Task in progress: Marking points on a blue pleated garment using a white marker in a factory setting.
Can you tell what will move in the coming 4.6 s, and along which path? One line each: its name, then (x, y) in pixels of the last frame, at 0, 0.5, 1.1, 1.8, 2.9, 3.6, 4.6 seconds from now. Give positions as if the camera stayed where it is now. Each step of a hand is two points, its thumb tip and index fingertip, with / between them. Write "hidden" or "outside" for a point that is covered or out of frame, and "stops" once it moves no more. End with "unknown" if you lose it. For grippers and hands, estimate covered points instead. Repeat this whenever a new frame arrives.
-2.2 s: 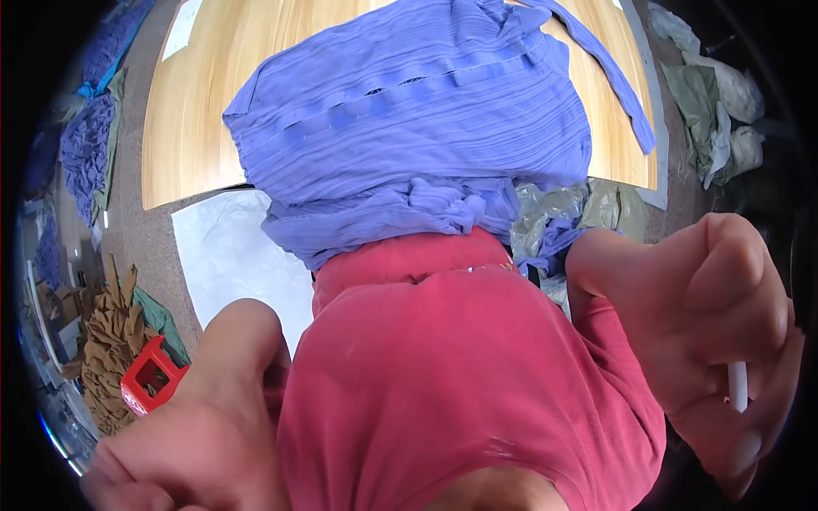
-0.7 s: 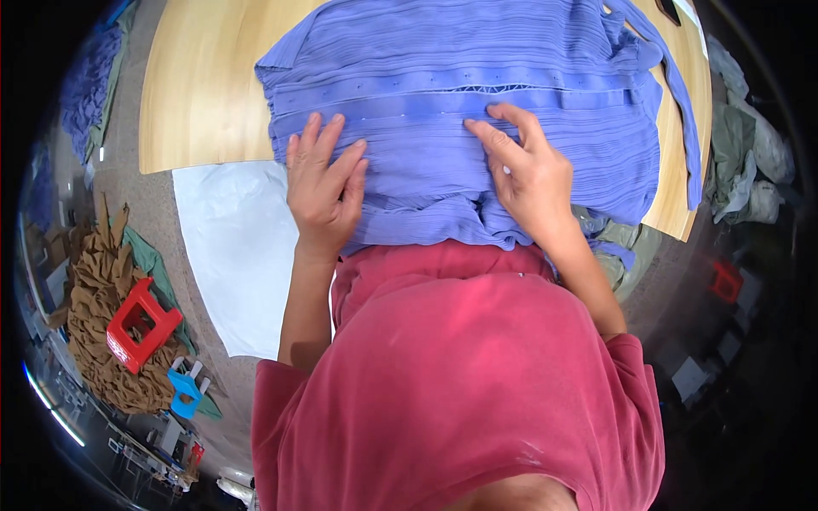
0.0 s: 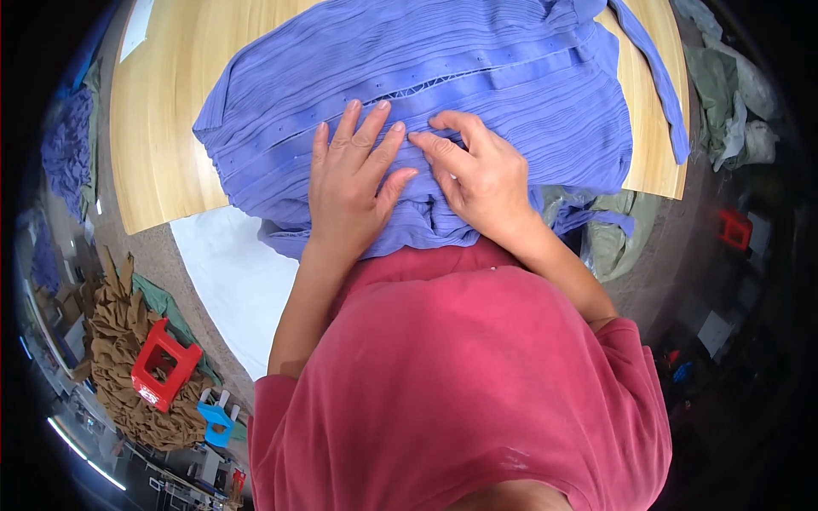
blue pleated garment: (422, 112) (415, 115) (410, 115) (409, 116) (400, 117) (389, 121) (386, 120)
white marker: (459, 167) (463, 170) (441, 114) (424, 114) (487, 116) (445, 115) (471, 70)
right hand: (436, 152)/(421, 136) (441, 156)/(429, 138) (427, 105)/(421, 114) (411, 119)/(408, 111) (479, 117)/(473, 107) (433, 121)/(428, 107) (454, 70)/(447, 73)

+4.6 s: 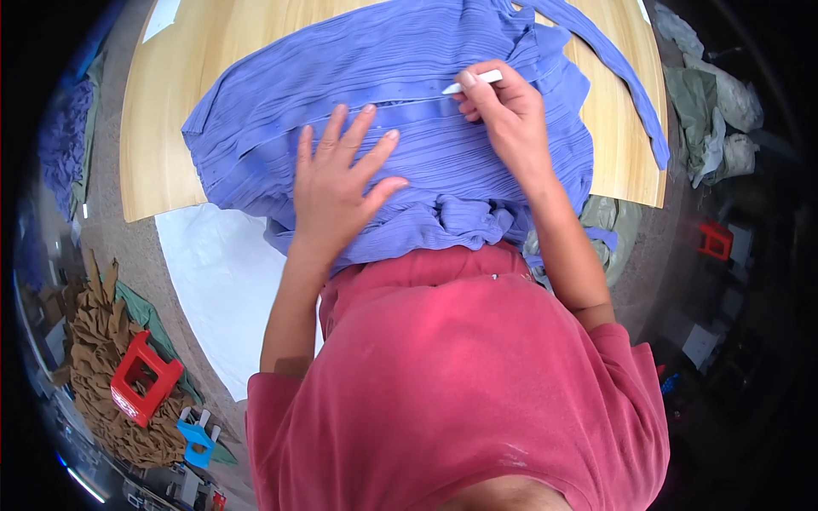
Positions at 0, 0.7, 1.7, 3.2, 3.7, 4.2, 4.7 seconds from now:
blue pleated garment: (392, 124) (387, 125) (379, 129) hidden (378, 130) stops
white marker: (473, 82) (471, 112) (409, 112) (455, 111) stops
right hand: (458, 81)/(451, 84) (461, 112)/(459, 107) (405, 114)/(407, 109) (446, 117)/(441, 105) stops

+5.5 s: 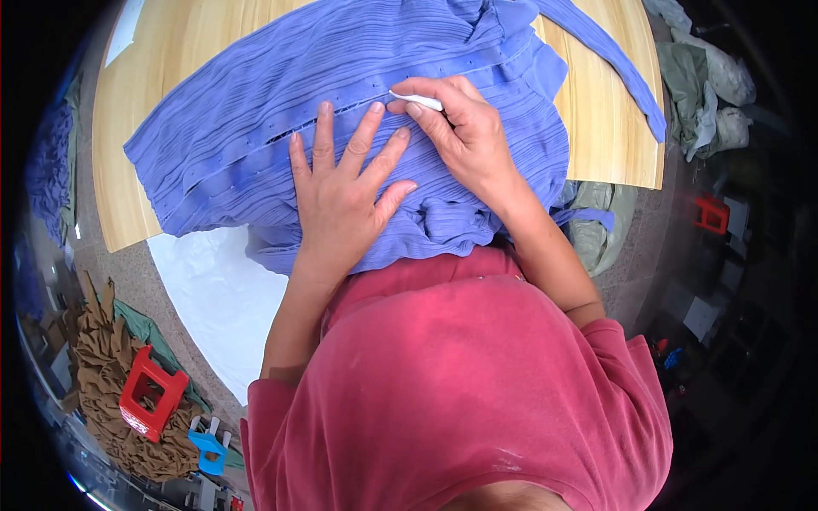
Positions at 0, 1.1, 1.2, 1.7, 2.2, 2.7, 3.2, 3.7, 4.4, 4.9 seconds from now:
white marker: (418, 101) (413, 97) (413, 99) (410, 96) (415, 94) (434, 91) (436, 96) (439, 106) (428, 111) (434, 100)
left hand: (409, 187)/(403, 139) (406, 182)/(388, 132) (409, 180)/(387, 129) (403, 178)/(387, 133) stops
right hand: (408, 111)/(398, 90) (407, 106)/(395, 84) (406, 108)/(393, 86) (407, 105)/(396, 81) (408, 104)/(398, 80) (424, 100)/(416, 77) (427, 100)/(422, 89) (431, 106)/(427, 97) (420, 124)/(414, 107) (425, 110)/(420, 92)

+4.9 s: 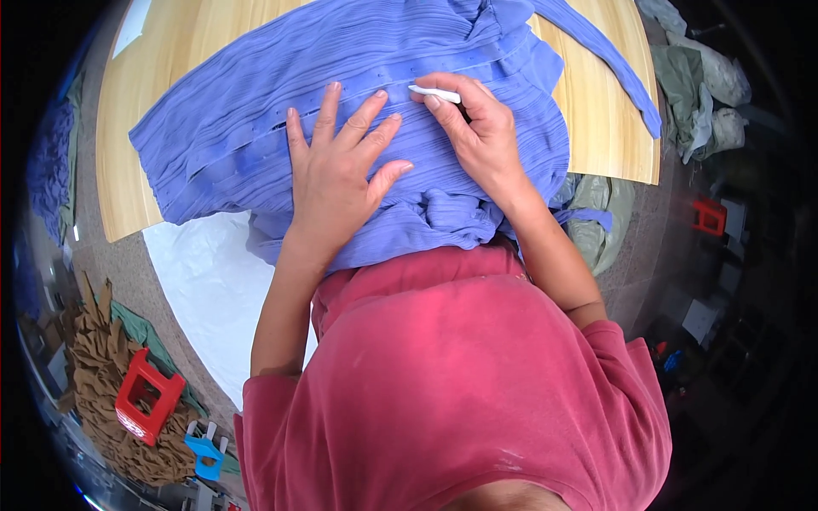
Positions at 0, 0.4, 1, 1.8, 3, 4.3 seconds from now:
white marker: (435, 93) (430, 97) (426, 107) (423, 93) (449, 104) (484, 113)
left hand: (404, 163)/(398, 125) (390, 109)/(387, 91) unknown
right hand: (425, 103)/(420, 85) (419, 105)/(414, 86) (418, 115)/(412, 100) (414, 101)/(419, 95) (440, 109)/(437, 98) (474, 114)/(477, 106)

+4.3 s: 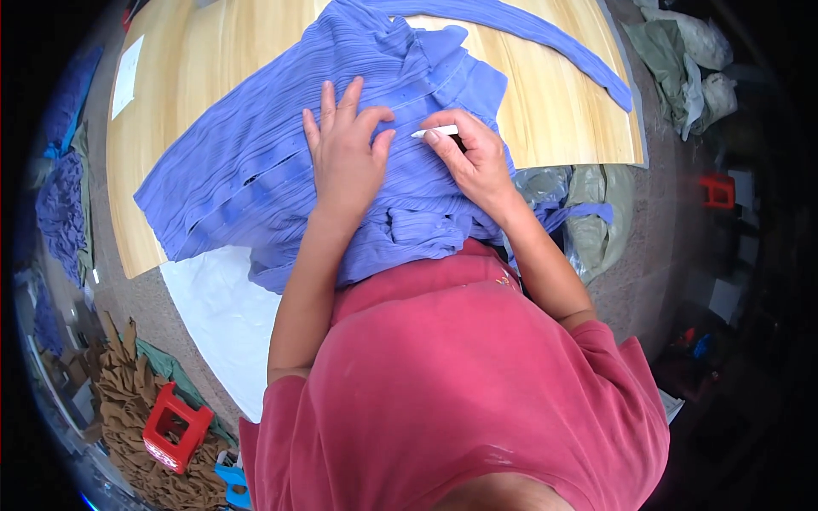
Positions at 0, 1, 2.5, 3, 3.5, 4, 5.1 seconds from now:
blue pleated garment: (326, 158) hidden (330, 155) (302, 147) (313, 151) stops
white marker: (436, 132) (417, 130) (441, 119) (458, 123) (460, 148) (467, 116) (482, 107)
right hand: (426, 135)/(429, 126) (410, 133)/(411, 124) (435, 118)/(438, 109) (452, 120)/(453, 119) (456, 148)/(457, 146) (456, 122)/(453, 115) (481, 103)/(472, 104)

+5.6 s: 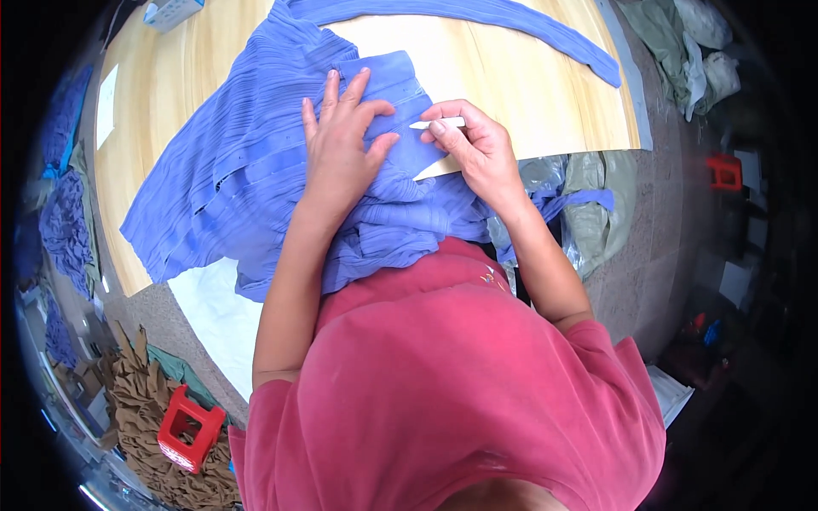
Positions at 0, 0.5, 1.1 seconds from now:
white marker: (437, 124) (417, 125) (411, 126)
right hand: (430, 129)/(422, 120) (409, 131)/(406, 120) (403, 129)/(405, 119)

